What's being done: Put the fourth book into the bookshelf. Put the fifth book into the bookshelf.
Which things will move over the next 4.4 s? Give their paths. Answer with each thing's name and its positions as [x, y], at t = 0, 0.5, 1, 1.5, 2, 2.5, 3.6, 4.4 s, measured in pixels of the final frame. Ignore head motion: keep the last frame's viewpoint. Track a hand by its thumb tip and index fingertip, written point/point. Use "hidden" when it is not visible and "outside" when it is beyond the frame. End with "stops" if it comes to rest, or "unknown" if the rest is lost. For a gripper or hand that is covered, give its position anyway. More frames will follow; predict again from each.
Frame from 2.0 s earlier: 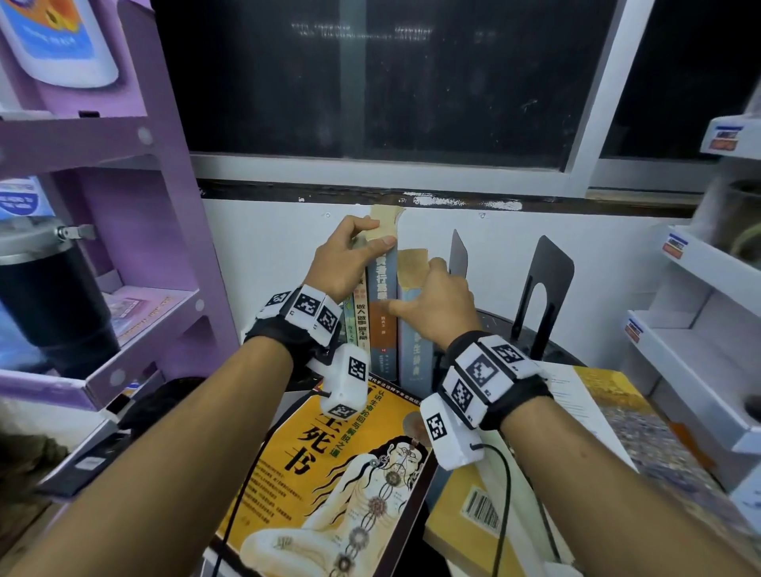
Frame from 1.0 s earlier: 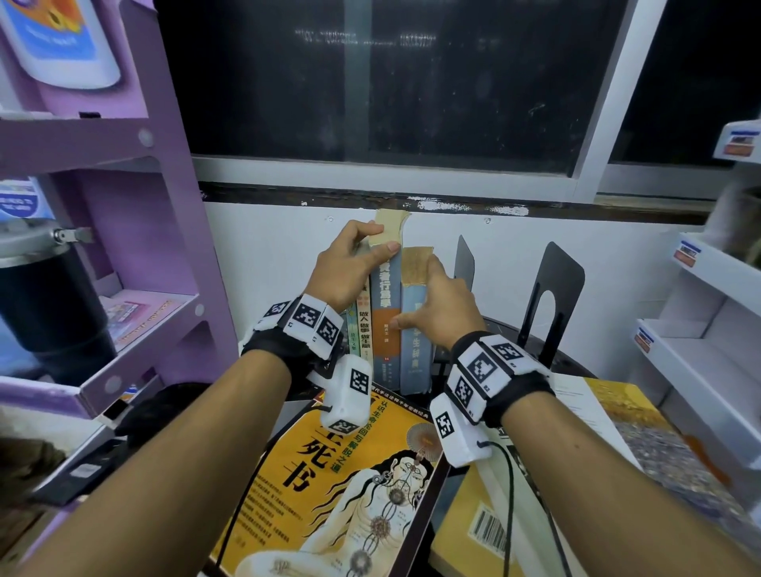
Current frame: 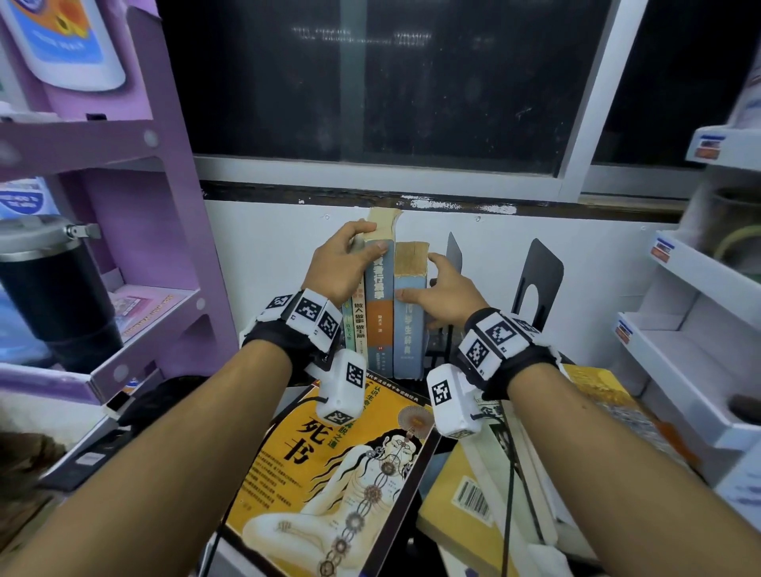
small light-blue book: [409, 316] [431, 317] stops
thick book with yellow and purple painting cover: [606, 402] [606, 402] [606, 402] [610, 465] [587, 441] [548, 380] [534, 389] [540, 289]
left hand: [382, 238]/[377, 226] [392, 238]/[393, 221] [522, 335]/[495, 331] [559, 407]/[521, 394] [529, 410]/[530, 387] [496, 362]/[468, 288] [459, 333]/[461, 262] [432, 252]/[393, 232]
right hand: [394, 290]/[424, 253] [451, 289]/[475, 271] [556, 344]/[572, 350] [584, 387]/[601, 389] [579, 399]/[607, 390] [544, 334]/[586, 300] [529, 303]/[550, 258] [539, 210]/[571, 181]

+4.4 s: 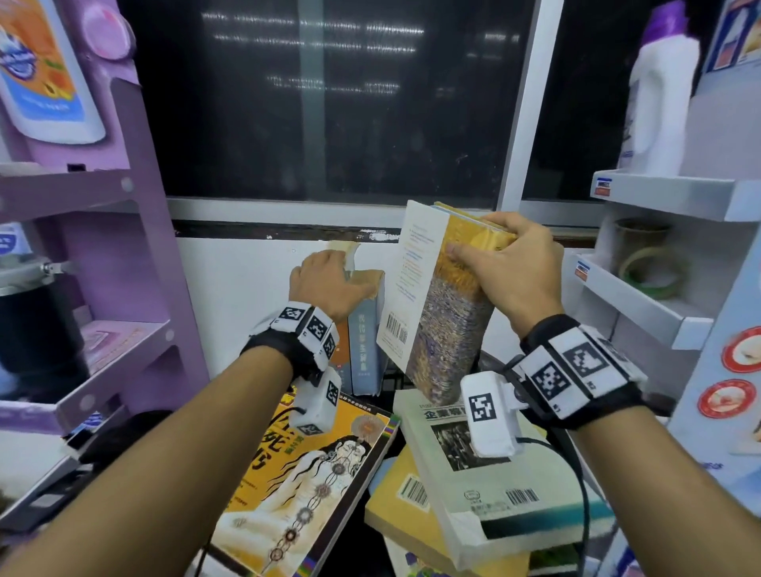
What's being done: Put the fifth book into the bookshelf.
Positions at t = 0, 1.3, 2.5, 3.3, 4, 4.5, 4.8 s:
thick book with yellow and purple painting cover: [440, 300] [400, 282] [383, 319] [378, 320] [373, 319] [377, 322] [375, 326]
left hand: [375, 277]/[344, 261] [374, 284]/[343, 249] [359, 302]/[343, 255] [360, 302]/[348, 255] [360, 302]/[347, 256] [359, 304]/[348, 256] [352, 311]/[343, 260]
right hand: [443, 240]/[472, 218] [414, 229]/[439, 209] [372, 288]/[402, 275] [372, 321]/[394, 274] [370, 324]/[387, 270] [376, 322]/[382, 268] [381, 315]/[378, 269]

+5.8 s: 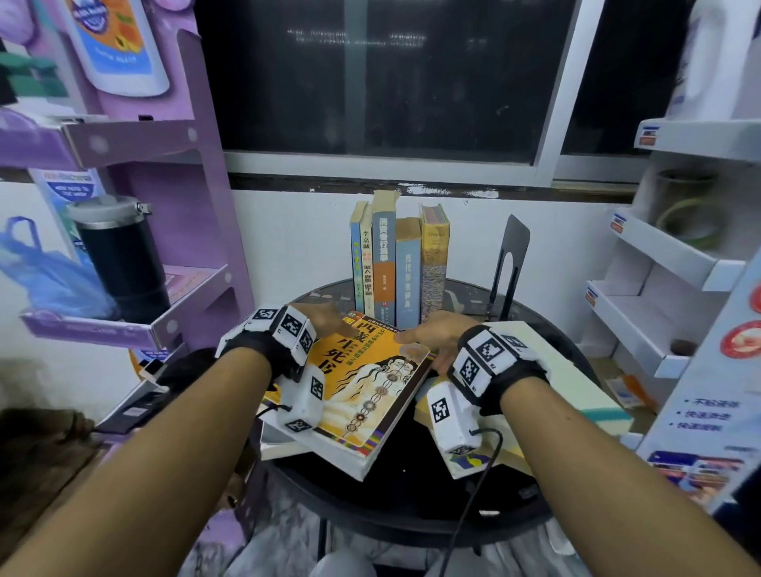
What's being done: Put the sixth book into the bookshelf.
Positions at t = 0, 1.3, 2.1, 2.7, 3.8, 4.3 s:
orange book with seated figure illustration: [352, 387] [353, 354] [351, 296] [349, 308] [389, 311] [421, 275]
left hand: [357, 328]/[336, 309] [336, 327]/[327, 305] [331, 250]/[321, 225] [307, 215]/[324, 231] [361, 239]/[364, 229] [398, 207]/[392, 190]
right hand: [392, 336]/[424, 331] [388, 334]/[421, 302] [386, 269]/[421, 213] [323, 294]/[361, 226] [385, 258]/[389, 225] [427, 226]/[434, 183]

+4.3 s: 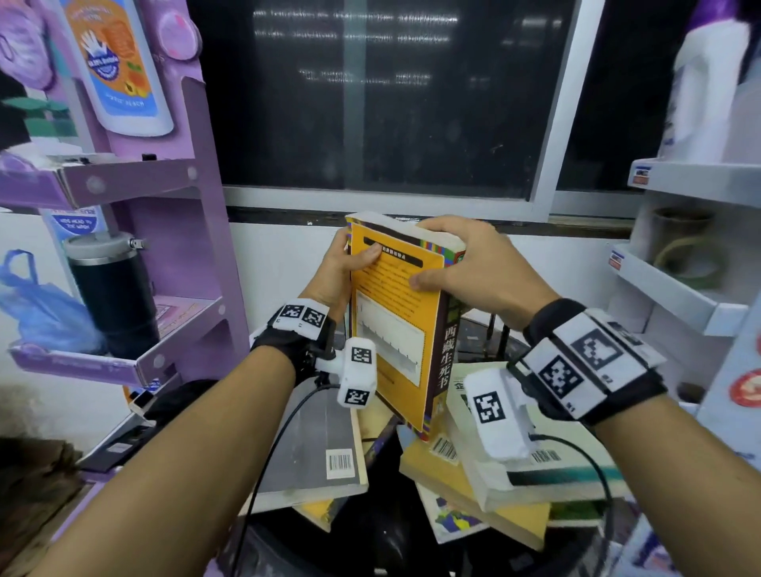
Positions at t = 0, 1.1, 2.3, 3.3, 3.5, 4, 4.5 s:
orange book with seated figure illustration: [402, 321] [503, 276] [449, 274] [443, 282] [441, 282] [442, 283] [448, 285]
left hand: [382, 249]/[378, 231] [428, 239]/[424, 228] [434, 259]/[430, 250] [431, 265]/[430, 249] stops
right hand: [407, 272]/[414, 229] [499, 224]/[510, 202] [443, 249]/[447, 235] [436, 265]/[445, 235] [435, 268]/[446, 234] [436, 275]/[449, 234] [441, 275]/[451, 242]

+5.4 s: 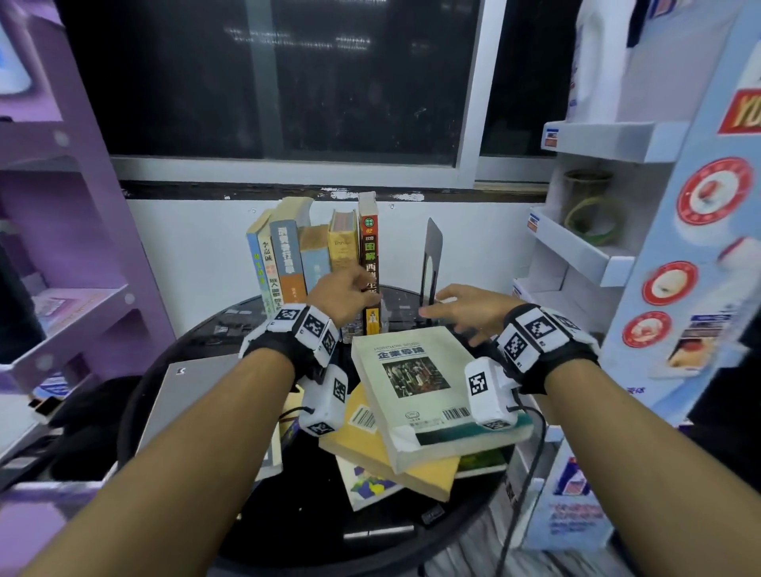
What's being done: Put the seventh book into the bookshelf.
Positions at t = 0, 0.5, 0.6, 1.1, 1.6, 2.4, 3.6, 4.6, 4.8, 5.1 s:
pale green book with cover photo: [422, 387] [423, 388] [423, 388] [423, 388] [415, 374] [397, 310] [429, 287] [390, 260] stops
left hand: [379, 294]/[373, 280] [383, 342]/[356, 336] [386, 348]/[358, 345] [384, 357]/[357, 336] [380, 328]/[368, 296] [355, 263]/[345, 223] [371, 212]/[363, 192] [365, 221]/[370, 206] stops
right hand: [422, 308]/[444, 308] [431, 337]/[452, 350] [433, 341]/[453, 350] [439, 356]/[457, 356] [433, 346]/[452, 347] [431, 249]/[450, 231] [441, 220]/[452, 196] [380, 220]/[391, 204] [381, 229]/[387, 211] [378, 234]/[383, 214]

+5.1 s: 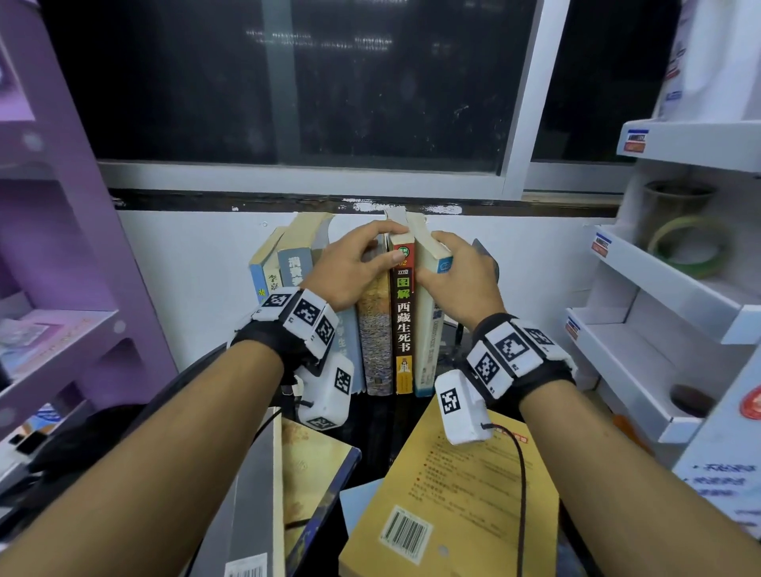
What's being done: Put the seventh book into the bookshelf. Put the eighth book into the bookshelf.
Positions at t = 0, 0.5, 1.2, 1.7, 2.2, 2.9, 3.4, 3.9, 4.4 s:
pale green book with cover photo: [429, 305] [425, 313] [423, 312] [428, 315] [427, 321] [421, 323] stops
gray book with barcode: [247, 509] [247, 509] [247, 509] [247, 509] [247, 509] [247, 509] [228, 499] [228, 505] [218, 456]
left hand: [404, 250]/[408, 230] [401, 251]/[407, 230] [402, 249]/[404, 228] [402, 257]/[407, 233] [357, 293]/[364, 271] [201, 409]/[192, 393] [178, 459]/[159, 439] [174, 482]/[172, 436] [167, 406]/[175, 381]
right hand: [418, 265]/[423, 239] [410, 302]/[420, 235] [411, 298]/[424, 226] [413, 295]/[425, 237] [409, 308]/[428, 260] [246, 422]/[289, 387] [227, 452]/[275, 418] [232, 484]/[274, 445] [212, 400]/[272, 358]

